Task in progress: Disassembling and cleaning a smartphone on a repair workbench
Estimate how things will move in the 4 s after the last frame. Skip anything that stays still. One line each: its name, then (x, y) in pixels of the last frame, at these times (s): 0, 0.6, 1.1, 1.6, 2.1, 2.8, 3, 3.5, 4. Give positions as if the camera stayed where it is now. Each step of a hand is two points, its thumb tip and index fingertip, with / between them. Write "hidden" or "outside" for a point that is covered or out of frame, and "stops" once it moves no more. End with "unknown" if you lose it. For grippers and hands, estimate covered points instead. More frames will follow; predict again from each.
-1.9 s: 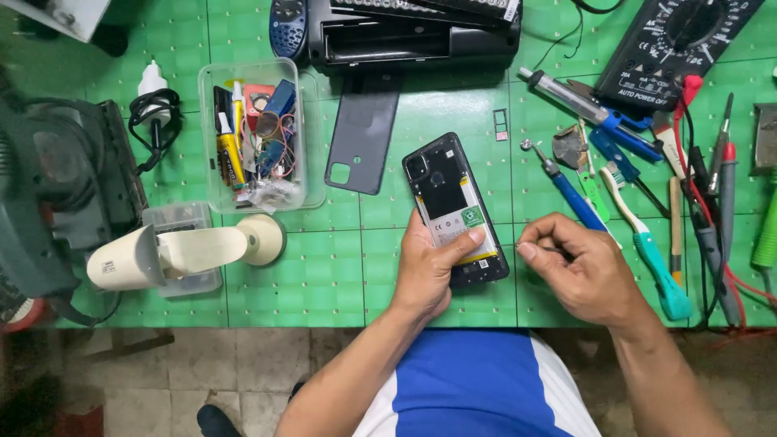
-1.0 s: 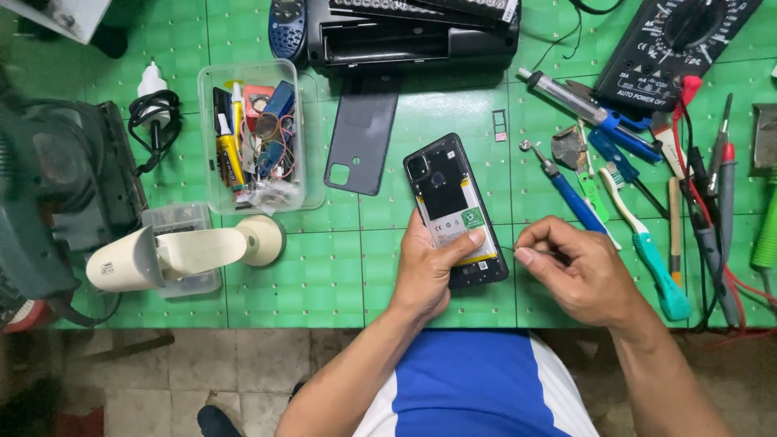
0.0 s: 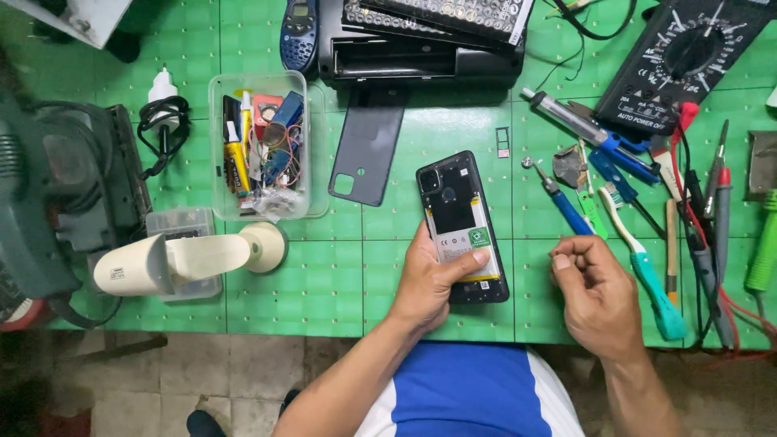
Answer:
black smartphone with exposed battery: (463, 228) (469, 235) (475, 237) (484, 239) (488, 237) (487, 228) (484, 229) (439, 217) (425, 208)
left hand: (486, 254)/(463, 218) (495, 263)/(468, 222) (498, 264)/(472, 226) (499, 264)/(480, 230) (441, 231)/(484, 223) (425, 211)/(487, 206) (424, 214)/(475, 196) (383, 190)/(463, 180) (369, 186)/(429, 155)
right hand: (561, 258)/(554, 258) (567, 249)/(560, 250) (565, 253)/(566, 252) (528, 254)/(524, 239) (515, 247)/(501, 236) (515, 243)/(510, 229) (508, 243)/(500, 228) (539, 232)/(512, 249) (495, 288)/(470, 265)

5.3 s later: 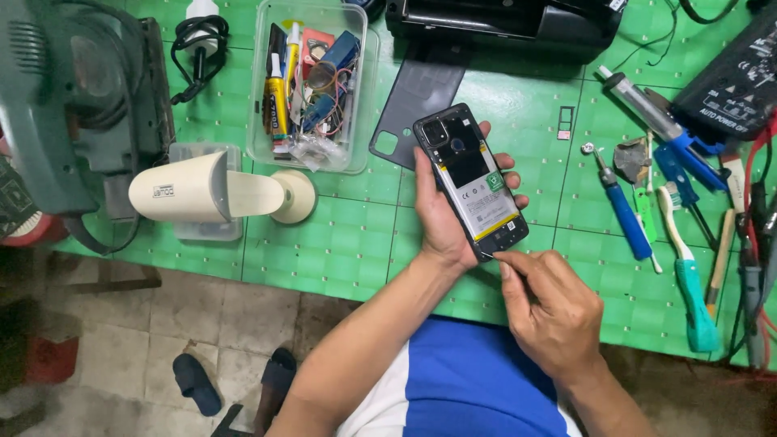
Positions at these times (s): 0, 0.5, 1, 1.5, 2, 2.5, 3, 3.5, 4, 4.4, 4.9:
thin metal screwdriver bit: (492, 256) (494, 258) (512, 259) (504, 253) (501, 257) (499, 252) (500, 254) (507, 253) (499, 250) stops
right hand: (508, 264)/(498, 253) (508, 264)/(499, 257) (511, 266)/(513, 255) (513, 254)/(510, 254) (512, 249)/(510, 259) (507, 245)/(504, 254) (508, 251)/(506, 254) (506, 253)/(505, 252) (507, 242)/(502, 247) stops

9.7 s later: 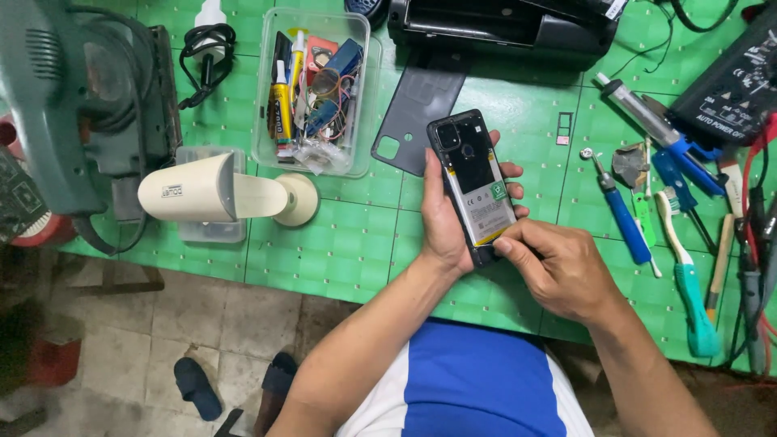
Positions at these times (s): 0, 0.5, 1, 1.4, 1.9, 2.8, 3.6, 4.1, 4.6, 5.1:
black smartphone with exposed battery: (475, 188) (474, 188) (475, 188) (474, 188) (474, 188) (474, 188) (475, 187) (478, 207) (468, 220) (467, 221)
left hand: (426, 153)/(498, 134) (425, 154)/(498, 135) (425, 155)/(498, 134) (426, 154)/(496, 133) (426, 154)/(499, 133) (425, 154)/(499, 133) (425, 155)/(498, 133) (430, 163)/(514, 153) (417, 175)/(512, 170) (416, 175)/(509, 171)
right hand: (500, 237)/(499, 249) (496, 244)/(493, 247) (496, 236)/(496, 250) (493, 253)/(498, 246) (495, 243)/(494, 246) (499, 232)/(503, 251) (504, 242)/(498, 252) (624, 263)/(610, 259) (617, 241)/(602, 241) (614, 223)/(602, 223)

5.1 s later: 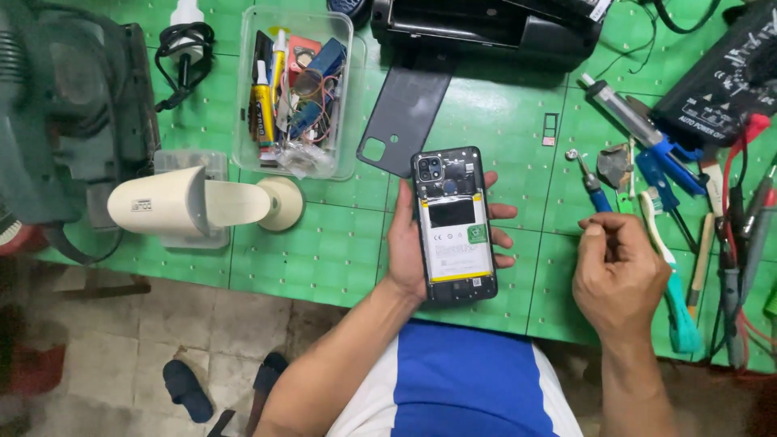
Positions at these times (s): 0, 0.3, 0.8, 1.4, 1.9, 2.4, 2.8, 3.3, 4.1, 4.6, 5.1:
black smartphone with exposed battery: (454, 226) (453, 224) (455, 224) (454, 225) (455, 224) (457, 225) (458, 226) (407, 286) (374, 281) (387, 255) (411, 231)
dark grey phone back cover: (404, 117) (404, 117) (404, 117) (404, 117) (404, 117) (404, 117) (404, 117) (404, 117) (435, 173) (466, 172) (528, 177)
left hand: (403, 179)/(495, 176) (402, 180)/(492, 174) (402, 180)/(495, 175) (403, 181)/(495, 176) (403, 178)/(495, 172) (407, 179)/(496, 174) (409, 181)/(499, 175) (353, 243)/(445, 232) (314, 245)/(408, 226) (327, 217)/(418, 203) (410, 206)/(440, 202)
right hand: (600, 226)/(588, 226) (594, 220)/(582, 216) (573, 225)/(578, 226) (585, 245)/(585, 225) (583, 238)/(592, 222) (580, 239)/(591, 223) (581, 237)/(592, 222) (442, 174)/(462, 153) (421, 195)/(482, 144) (438, 185)/(497, 117) (552, 177)/(566, 147)

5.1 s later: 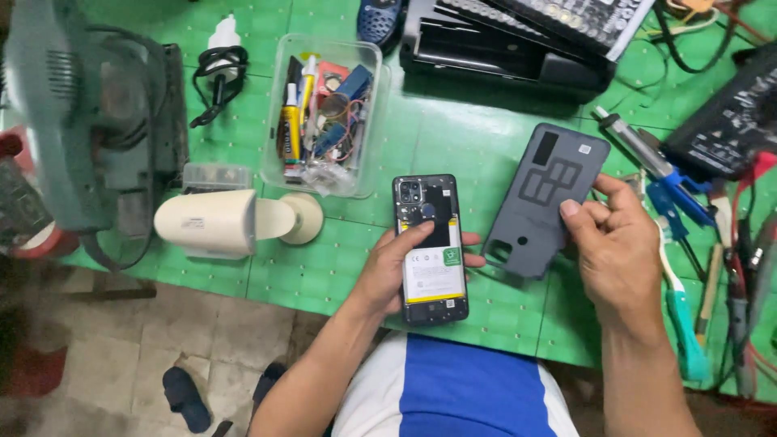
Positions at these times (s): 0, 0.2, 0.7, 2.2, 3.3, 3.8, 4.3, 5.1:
black smartphone with exposed battery: (431, 249) (434, 250) (466, 231) stops
dark grey phone back cover: (545, 202) (561, 199) (654, 214) (597, 228) (589, 229) (582, 230) stops
left hand: (433, 225)/(460, 222) (440, 228)/(446, 230) (476, 216)/(452, 179) (498, 232)/(467, 171) (505, 238)/(458, 175) (502, 236)/(466, 171) (499, 235)/(469, 168) (501, 229)/(466, 161)
right hand: (570, 203)/(583, 175) (590, 201)/(578, 230) (680, 231)/(669, 257) (619, 243)/(612, 251) (609, 243)/(603, 252) (601, 244)/(600, 256) stops

